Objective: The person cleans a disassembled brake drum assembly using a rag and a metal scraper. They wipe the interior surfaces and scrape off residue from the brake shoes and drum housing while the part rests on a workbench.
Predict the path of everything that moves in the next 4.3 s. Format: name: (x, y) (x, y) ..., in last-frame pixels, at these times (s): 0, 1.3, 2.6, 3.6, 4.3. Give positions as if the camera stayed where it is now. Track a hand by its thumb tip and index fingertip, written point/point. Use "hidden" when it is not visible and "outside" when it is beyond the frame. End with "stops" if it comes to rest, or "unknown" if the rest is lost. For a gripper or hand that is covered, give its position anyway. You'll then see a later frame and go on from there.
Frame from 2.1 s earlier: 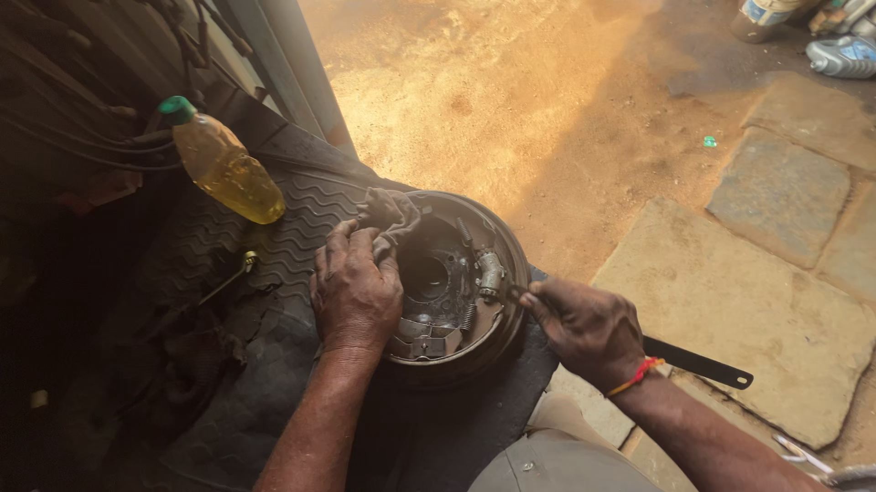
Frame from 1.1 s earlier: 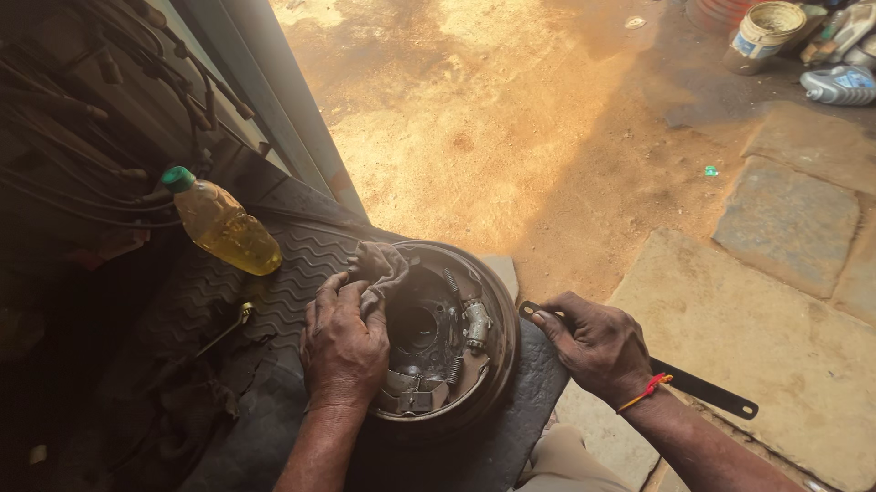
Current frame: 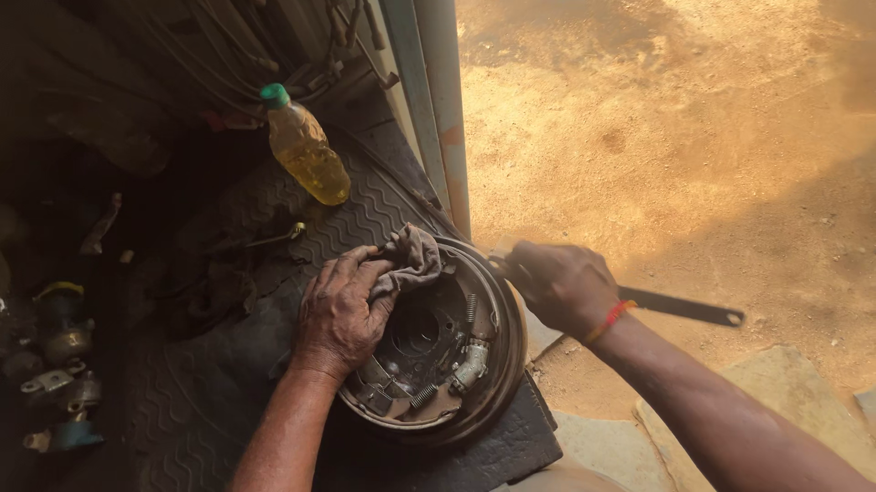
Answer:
long flat black metal scraper blade: (616, 292) (637, 301) outside outside outside
right hand: (500, 264)/(518, 276) (520, 287)/(542, 295) (506, 391)/(528, 412) (479, 418)/(494, 424) (470, 429)/(484, 442)

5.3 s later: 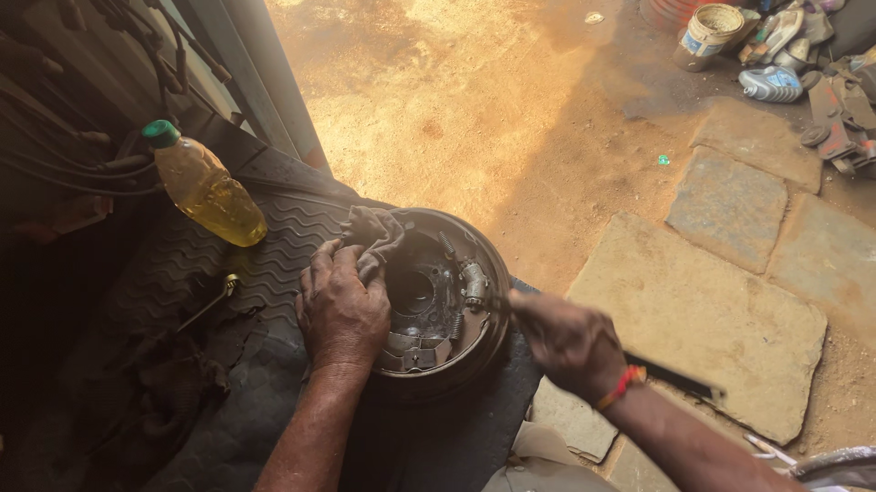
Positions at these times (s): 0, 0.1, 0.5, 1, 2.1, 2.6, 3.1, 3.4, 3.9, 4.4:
round metal brake drum assembly: (415, 299) (416, 299) (417, 297) (430, 308) (417, 296) (408, 295) (403, 287) (408, 285) (402, 286) (395, 289)
dirty grey rag: (375, 235) (379, 236) (378, 233) (413, 191) (377, 206) (367, 206) (358, 200) (365, 199) (358, 196) (355, 201)
long flat black metal scraper blade: (613, 351) (617, 386) (621, 397) (580, 396) (613, 298) (594, 247) (582, 215) (591, 201) (613, 238) (610, 272)
left hand: (379, 265)/(360, 251) (380, 265)/(359, 251) (378, 265)/(363, 253) (419, 220)/(423, 199) (372, 230)/(347, 215) (371, 228)/(341, 212) (358, 217)/(329, 207) (359, 214)/(332, 206) (353, 219)/(328, 211) (351, 211)/(329, 212)
right hand: (515, 311)/(505, 298) (517, 348)/(514, 327) (523, 362)/(522, 342) (489, 403)/(492, 352) (563, 249)/(551, 252) (502, 233)/(507, 236) (478, 227)/(484, 235) (479, 215)/(486, 229) (496, 258)/(503, 262) (496, 253)/(512, 274)

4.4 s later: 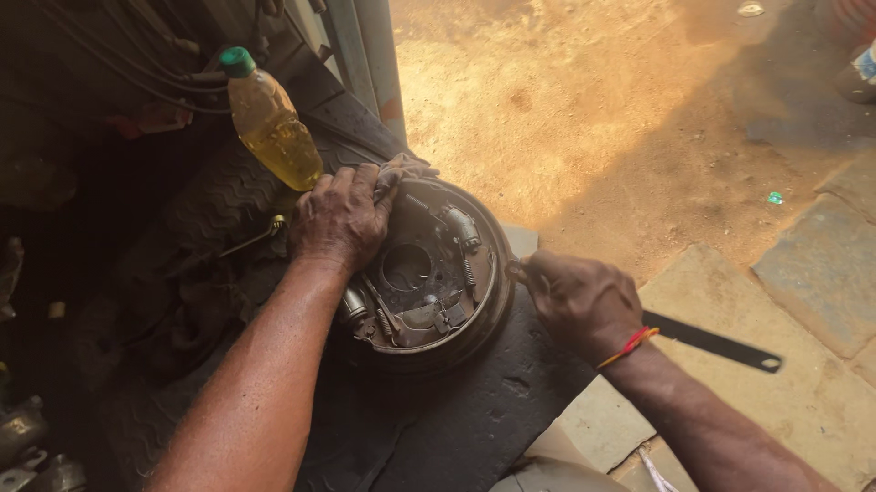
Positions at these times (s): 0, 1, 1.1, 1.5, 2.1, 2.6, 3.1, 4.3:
long flat black metal scraper blade: (643, 318) (617, 349) (612, 338) (608, 362) (606, 376) (596, 417) (594, 421) (628, 376)
right hand: (529, 263)/(539, 288) (510, 271)/(506, 262) (513, 260)/(505, 249) (509, 276)/(501, 271) (510, 293)/(505, 279) (494, 332)/(491, 308) (498, 332)/(498, 310) (521, 283)/(518, 294)

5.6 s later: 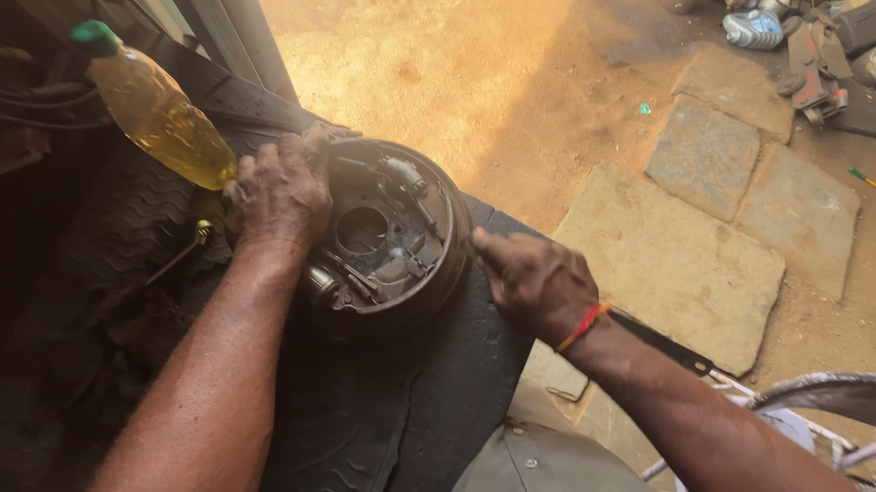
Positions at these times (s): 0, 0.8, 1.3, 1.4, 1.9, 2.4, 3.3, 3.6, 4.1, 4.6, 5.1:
round metal brake drum assembly: (372, 235) (373, 242) (375, 241) (376, 243) (382, 240) (379, 246) (407, 257) (396, 250) (398, 258) (391, 260) (387, 256)
dirty grey rag: (324, 138) (326, 142) (328, 143) (330, 144) (337, 140) (333, 149) (295, 231) (325, 158) (370, 169) (366, 171) (361, 168)
long flat black metal scraper blade: (591, 303) (603, 314) (631, 306) (622, 305) (589, 376) (564, 334) (558, 194) (604, 189) (583, 133) (617, 188) (630, 260)
left hand: (324, 150)/(298, 152) (328, 152)/(304, 157) (331, 151)/(305, 150) (328, 151)/(303, 155) (336, 156)/(311, 152) (341, 169)/(312, 167) (311, 227)/(289, 259) (344, 185)/(304, 177) (368, 189)/(334, 163) (362, 190)/(335, 162) (358, 191)/(333, 161)
right hand: (479, 254)/(476, 244) (491, 262)/(480, 244) (513, 245)/(503, 229) (507, 249)/(498, 225) (473, 354)/(451, 318) (490, 313)/(507, 287) (454, 178)/(493, 199) (495, 167)/(510, 180) (462, 151)/(466, 164) (488, 186)/(497, 204) (499, 223)/(515, 241)

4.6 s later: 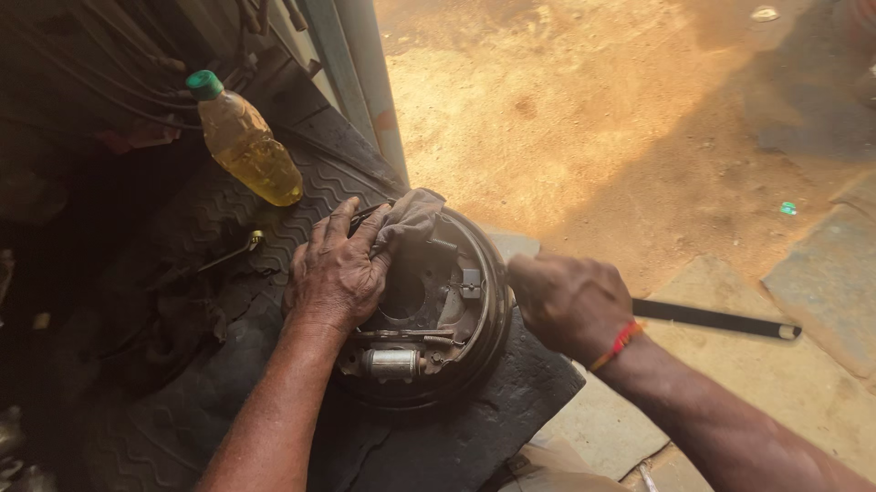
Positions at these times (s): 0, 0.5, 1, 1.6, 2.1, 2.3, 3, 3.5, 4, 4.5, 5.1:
long flat black metal scraper blade: (646, 307) (632, 388) (606, 438) (605, 451) (585, 394) (583, 337) (598, 355) (567, 453) (557, 486) (590, 474) (608, 439)
right hand: (516, 264)/(523, 281) (514, 304)/(526, 325) (506, 339)/(513, 358) (504, 357)/(506, 373) (522, 311)/(514, 286) (509, 269)/(498, 248) (510, 279)/(489, 267) (486, 356)/(484, 332) (466, 386)/(464, 355) (516, 362)/(513, 334) (508, 341)/(501, 324)

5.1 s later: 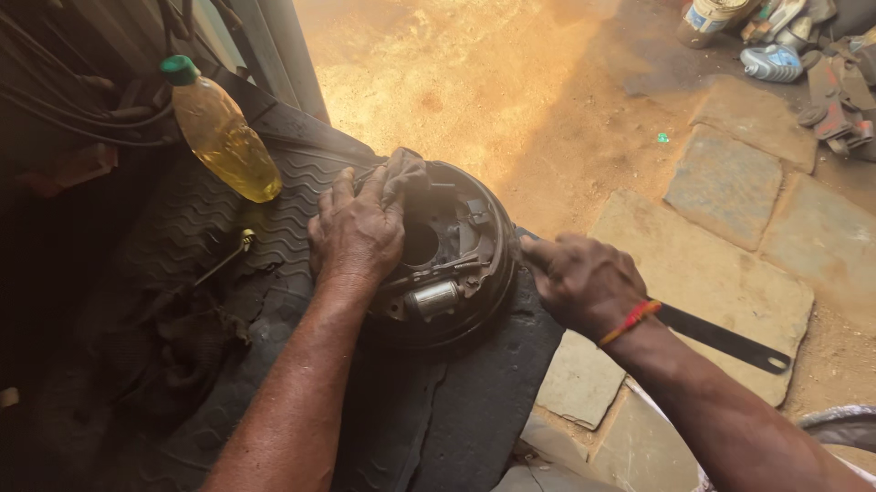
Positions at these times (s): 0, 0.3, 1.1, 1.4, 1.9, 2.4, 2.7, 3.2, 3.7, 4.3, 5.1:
round metal brake drum assembly: (422, 254) (423, 257) (420, 259) (422, 266) (435, 247) (443, 243) (442, 239) (442, 242) (441, 247) stops
dirty grey rag: (404, 174) (406, 175) (402, 178) (406, 185) (452, 240) (448, 212) (448, 211) (447, 211) (445, 212) (441, 213) (449, 214)
long flat black metal scraper blade: (652, 307) (646, 350) (630, 386) (628, 407) (646, 384) (664, 312) (663, 247) (608, 163) (614, 155) (621, 181) (662, 236)
left hand: (407, 192)/(386, 172) (404, 193)/(387, 170) (399, 194)/(380, 174) (397, 199)/(380, 175) (475, 324)/(440, 249) (508, 234)/(446, 241) (503, 239)/(446, 240) (503, 228)/(448, 257) (500, 225)/(446, 253) (502, 222)/(446, 256) (505, 222)/(445, 246)
right hand: (535, 260)/(521, 251) (525, 296)/(519, 278) (518, 337)/(505, 309) (520, 357)/(510, 329) (606, 352)/(603, 326) (625, 286)/(618, 263) (577, 225)/(564, 199) (511, 163)/(481, 166) (505, 158)/(488, 161) (521, 179)/(498, 189) (545, 228)/(525, 225)

